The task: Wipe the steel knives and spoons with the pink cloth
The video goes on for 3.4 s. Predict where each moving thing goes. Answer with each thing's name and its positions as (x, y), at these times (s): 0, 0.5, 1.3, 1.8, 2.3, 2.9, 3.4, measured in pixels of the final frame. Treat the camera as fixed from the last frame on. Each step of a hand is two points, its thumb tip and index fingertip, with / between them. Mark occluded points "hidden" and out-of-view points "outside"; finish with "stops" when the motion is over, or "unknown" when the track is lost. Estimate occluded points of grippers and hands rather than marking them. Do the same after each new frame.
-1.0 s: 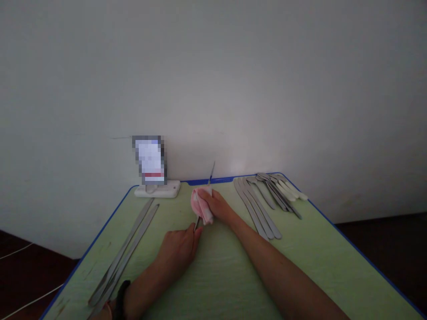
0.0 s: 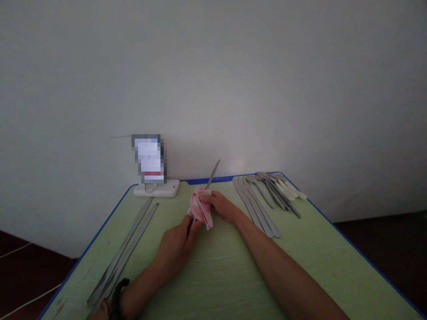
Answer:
steel table knife: (195, 218) (193, 220) (204, 212) (205, 214) (206, 211) (204, 216) (199, 219)
pink cloth: (200, 206) (199, 211) (209, 197) (209, 197) (211, 196) (203, 199) (201, 202)
left hand: (196, 222)/(196, 226) (195, 222)/(196, 227) (200, 225)/(198, 233) (203, 225)/(199, 241) (201, 224)/(209, 235) (203, 228)/(197, 242) (201, 224)/(196, 238)
right hand: (198, 198)/(197, 201) (193, 205)/(195, 206) (210, 183)/(204, 192) (211, 183)/(205, 188) (213, 181)/(208, 187) (205, 182)/(200, 200) (199, 188)/(201, 200)

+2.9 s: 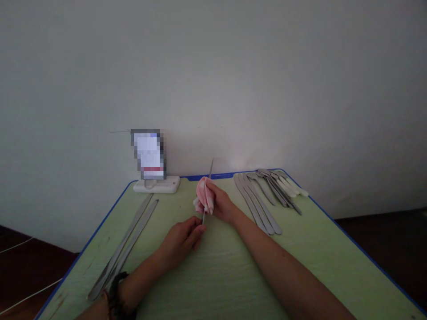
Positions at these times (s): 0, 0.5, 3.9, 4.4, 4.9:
pink cloth: (204, 196) (201, 198) (208, 193) (221, 185) (217, 187)
right hand: (206, 178)/(200, 196) (200, 184)/(202, 197) (214, 177)/(208, 189) (226, 171)/(221, 180) unknown

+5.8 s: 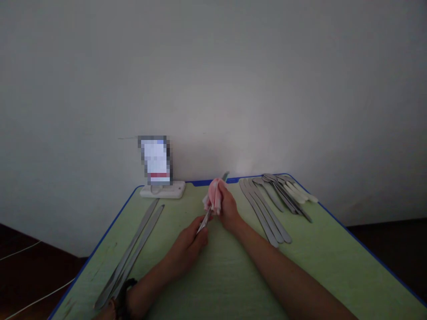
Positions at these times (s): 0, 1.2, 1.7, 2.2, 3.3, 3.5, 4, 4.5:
pink cloth: (213, 196) (212, 194) (213, 195) (212, 197) (227, 189) (221, 190) (230, 188) (215, 195)
right hand: (223, 179)/(214, 191) (212, 188)/(213, 185) (218, 181)/(212, 191) (215, 183)/(213, 193) (234, 173)/(226, 188) (226, 176)/(218, 190) (236, 173)/(231, 185) (217, 181)/(212, 194)

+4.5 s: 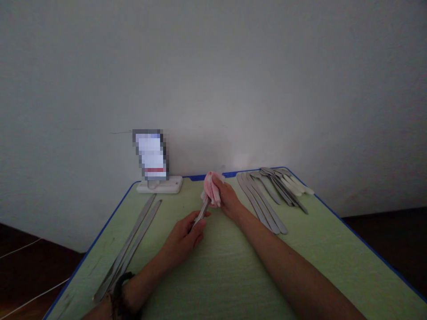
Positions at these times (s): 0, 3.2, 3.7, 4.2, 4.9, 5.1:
left hand: (208, 218)/(211, 215) (205, 223)/(207, 237) (207, 227)/(206, 235) (208, 225)/(208, 233) stops

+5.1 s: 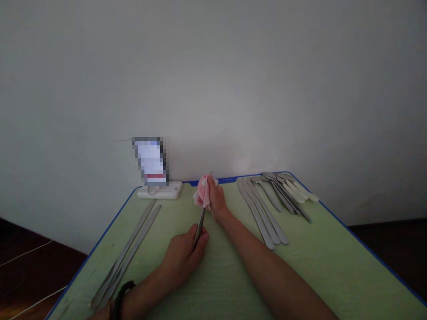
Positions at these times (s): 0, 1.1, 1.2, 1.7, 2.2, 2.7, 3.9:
pink cloth: (204, 191) (200, 193) (201, 193) (214, 187) (208, 190) (202, 194) (216, 187)
left hand: (205, 232)/(204, 240) (205, 229)/(203, 240) (205, 229)/(203, 240) (206, 232)/(206, 244) (205, 224)/(207, 233) (202, 223)/(205, 230) (201, 225)/(210, 238)
right hand: (208, 173)/(203, 187) (204, 175)/(200, 188) (203, 176)/(200, 189) (220, 169)/(214, 183) unknown

